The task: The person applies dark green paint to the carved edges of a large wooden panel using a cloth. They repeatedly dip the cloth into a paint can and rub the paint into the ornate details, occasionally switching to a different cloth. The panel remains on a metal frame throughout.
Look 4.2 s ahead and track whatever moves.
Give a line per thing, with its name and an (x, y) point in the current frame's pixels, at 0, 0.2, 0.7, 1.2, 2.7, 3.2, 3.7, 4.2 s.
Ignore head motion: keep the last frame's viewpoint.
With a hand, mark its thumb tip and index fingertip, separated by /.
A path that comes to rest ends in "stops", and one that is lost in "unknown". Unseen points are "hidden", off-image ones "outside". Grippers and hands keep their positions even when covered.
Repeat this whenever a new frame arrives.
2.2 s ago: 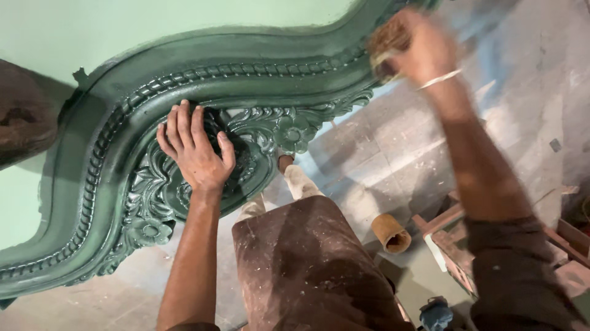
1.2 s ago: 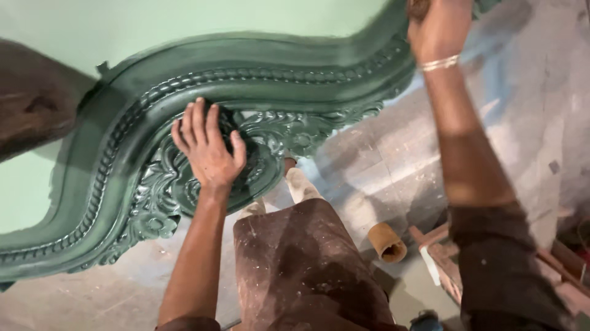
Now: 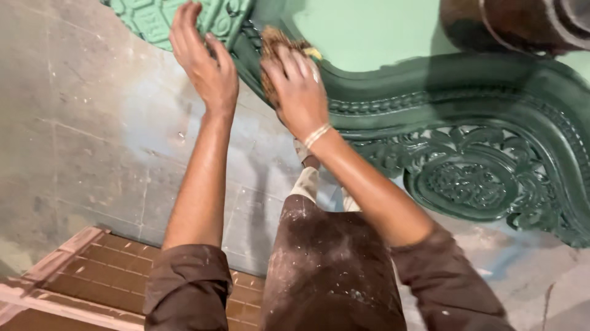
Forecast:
brown and yellow patterned cloth: (279, 57) (252, 44) (253, 49) (262, 76) (312, 140) (262, 133) (361, 151) (341, 165)
left hand: (207, 38)/(198, 8) (197, 25)/outside (209, 20)/outside (209, 20)/(206, 12) unknown
right hand: (281, 90)/(267, 60) (261, 74)/(246, 48) (247, 70)/(248, 31) (262, 81)/(255, 56) (310, 164)/(307, 135) (271, 144)/(259, 120) (348, 157)/(363, 136) (336, 178)/(331, 153)

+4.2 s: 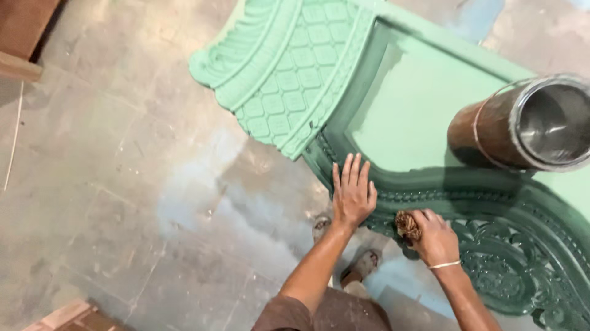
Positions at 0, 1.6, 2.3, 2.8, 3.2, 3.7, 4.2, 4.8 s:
brown and yellow patterned cloth: (407, 225) (455, 220) (435, 219) (440, 211) (427, 218) (478, 210) (475, 208) (456, 198)
right hand: (402, 236)/(399, 214) (454, 227)/(456, 205) (437, 223)/(433, 204) (431, 216)/(441, 200) (436, 224)/(432, 203) (468, 219)/(468, 201) (471, 216)/(476, 202) (451, 208)/(463, 195)

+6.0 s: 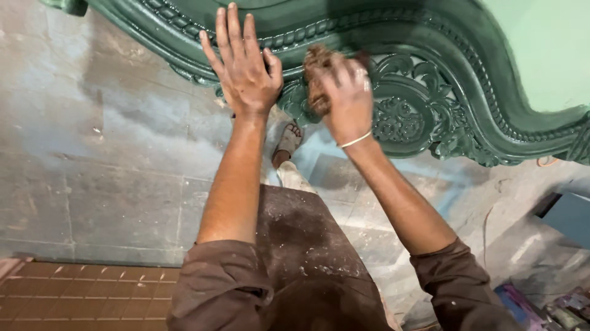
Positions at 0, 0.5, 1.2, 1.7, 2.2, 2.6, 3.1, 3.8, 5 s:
brown and yellow patterned cloth: (319, 78) (393, 53) (403, 51) (389, 57) (410, 46) (345, 68) (411, 33) (389, 22) (409, 10)
left hand: (264, 49)/(246, 15) (263, 48)/(243, 12) (264, 49)/(245, 13) (264, 47)/(246, 10) (266, 49)/(246, 12) (263, 47)/(246, 11) (264, 46)/(248, 11) (266, 40)/outside (326, 33)/outside
right hand: (337, 89)/(332, 61) (376, 66)/(406, 48) (387, 67)/(406, 43) (382, 70)/(389, 47) (389, 58)/(405, 36) (358, 77)/(362, 53) (392, 52)/(415, 21) (381, 49)/(395, 13) (401, 37)/(424, 11)

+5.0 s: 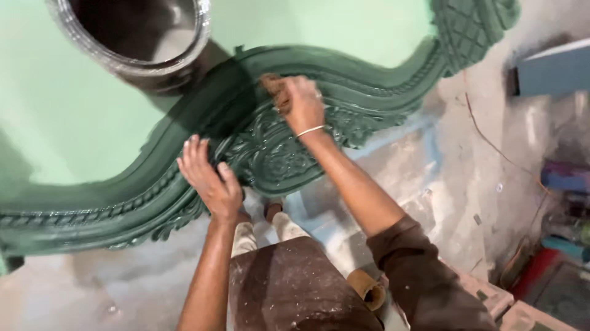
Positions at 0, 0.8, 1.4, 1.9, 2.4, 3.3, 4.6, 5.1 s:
brown and yellow patterned cloth: (276, 91) (305, 84) (390, 171) (319, 223) (322, 267) (365, 281) (273, 264) (256, 289)
left hand: (222, 161)/(203, 139) (255, 150)/(234, 125) (276, 186)/(265, 164) (304, 234)/(301, 216) (310, 259)/(305, 256) (360, 255)/(358, 250) (256, 262)/(254, 245) (230, 311)/(233, 280)
right hand: (285, 107)/(285, 85) (308, 99)/(305, 90) (407, 165)/(389, 160) (324, 216)/(323, 201) (339, 262)/(339, 231) (391, 284)/(370, 254) (275, 289)/(283, 251) (262, 287)/(275, 256)

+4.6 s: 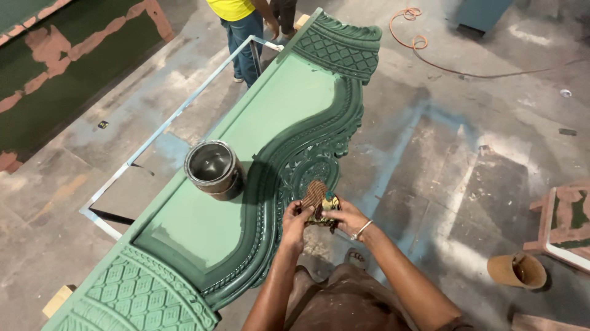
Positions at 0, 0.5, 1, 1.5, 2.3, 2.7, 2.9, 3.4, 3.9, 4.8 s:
brown and yellow patterned cloth: (320, 204) (316, 218) (311, 232) (313, 232) (302, 183) (297, 185) (297, 185) (293, 180) (285, 181) (275, 188)
left hand: (310, 208)/(306, 203) (305, 225)/(296, 204) (299, 226)/(297, 220) (299, 221)/(298, 218) (267, 196)/(264, 187) (266, 195)/(264, 181) stops
right hand: (325, 211)/(322, 196) (323, 223)/(322, 206) (317, 220)/(311, 215) (321, 215)/(311, 220) (302, 188)/(301, 178) (298, 190)/(294, 183) (299, 189)/(294, 181) (295, 180)/(294, 171) (283, 188)/(282, 179) (278, 190)/(278, 185)

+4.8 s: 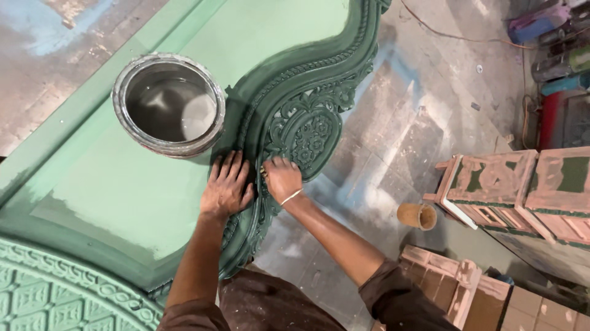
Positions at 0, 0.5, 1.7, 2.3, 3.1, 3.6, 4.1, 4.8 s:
brown and yellow patterned cloth: (265, 170) (263, 169) (264, 179) (265, 175) (266, 172) (286, 171) (270, 174) (265, 156)
right hand: (270, 174)/(269, 167) (269, 171)/(270, 168) (266, 178)/(267, 172) (264, 177)/(268, 170) (263, 176)/(266, 170) (281, 163)/(282, 151) (267, 171)/(268, 166) (266, 160)/(266, 156)

